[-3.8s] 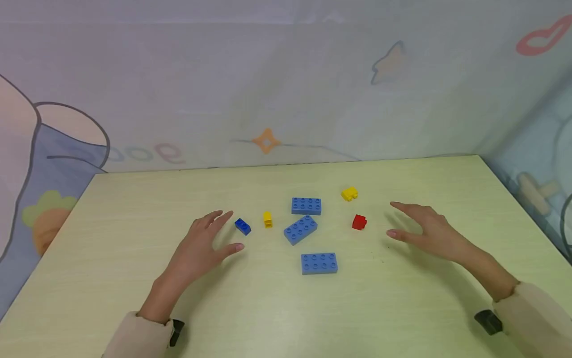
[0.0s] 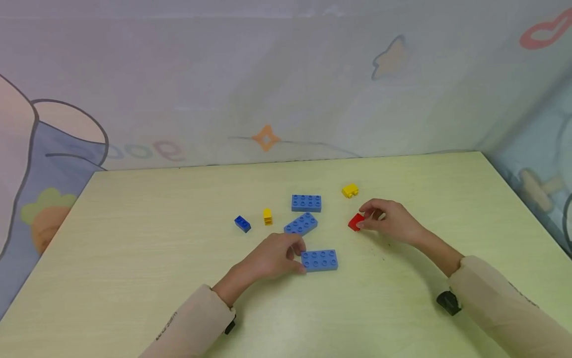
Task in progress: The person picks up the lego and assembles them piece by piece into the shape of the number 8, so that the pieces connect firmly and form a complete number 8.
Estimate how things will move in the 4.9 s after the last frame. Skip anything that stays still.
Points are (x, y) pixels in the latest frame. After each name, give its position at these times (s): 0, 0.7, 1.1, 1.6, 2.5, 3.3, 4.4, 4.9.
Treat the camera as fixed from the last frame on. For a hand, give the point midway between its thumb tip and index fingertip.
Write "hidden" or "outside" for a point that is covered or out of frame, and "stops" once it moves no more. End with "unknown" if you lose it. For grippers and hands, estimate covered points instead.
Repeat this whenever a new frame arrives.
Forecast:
small red brick: (356, 222) (357, 221) (357, 223) (345, 237) (334, 253) stops
left hand: (302, 257) (302, 257) (302, 257) (302, 257) (302, 257) (302, 257) (287, 238) (255, 216)
right hand: (354, 218) (352, 222) (353, 223) (340, 236) (327, 251) stops

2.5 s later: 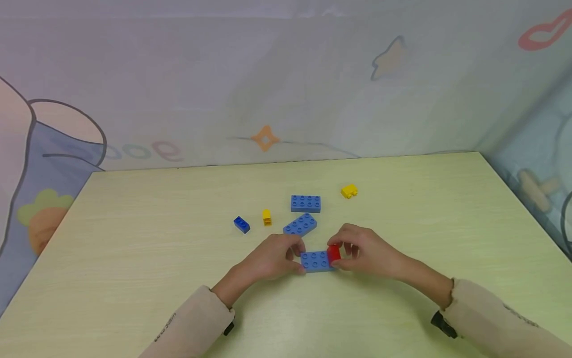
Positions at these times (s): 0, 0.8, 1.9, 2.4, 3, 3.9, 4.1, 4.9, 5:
small dark blue brick: (241, 225) (241, 225) (241, 225) (241, 225) (241, 224) (253, 225) (265, 229) (299, 252) (302, 254)
left hand: (302, 257) (302, 257) (286, 238) (254, 217) (245, 219) (256, 223) (266, 228) (300, 249) (302, 250)

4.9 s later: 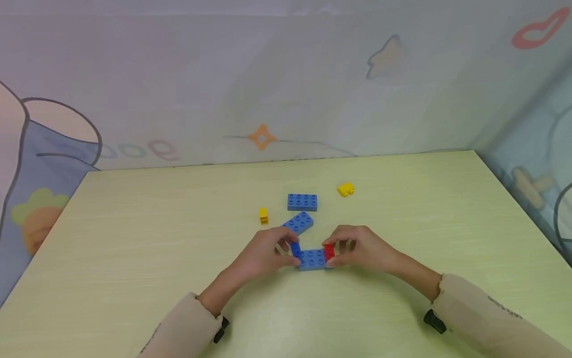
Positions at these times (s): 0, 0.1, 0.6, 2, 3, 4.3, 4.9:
light blue 2x4 brick: (299, 223) (299, 223) (299, 223) (299, 223) (299, 223) (302, 223) (318, 226)
right hand: (321, 252) (321, 252) (321, 252) (321, 252) (321, 241) (313, 224) (328, 222)

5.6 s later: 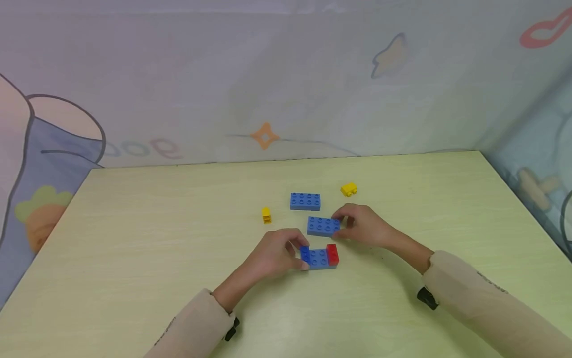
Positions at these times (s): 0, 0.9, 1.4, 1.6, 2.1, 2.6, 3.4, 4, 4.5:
light blue 2x4 brick: (324, 226) (324, 244) (321, 249) stops
right hand: (328, 225) (331, 240) (327, 245) (327, 246) (327, 246) (327, 246) (327, 246) (332, 234) unknown

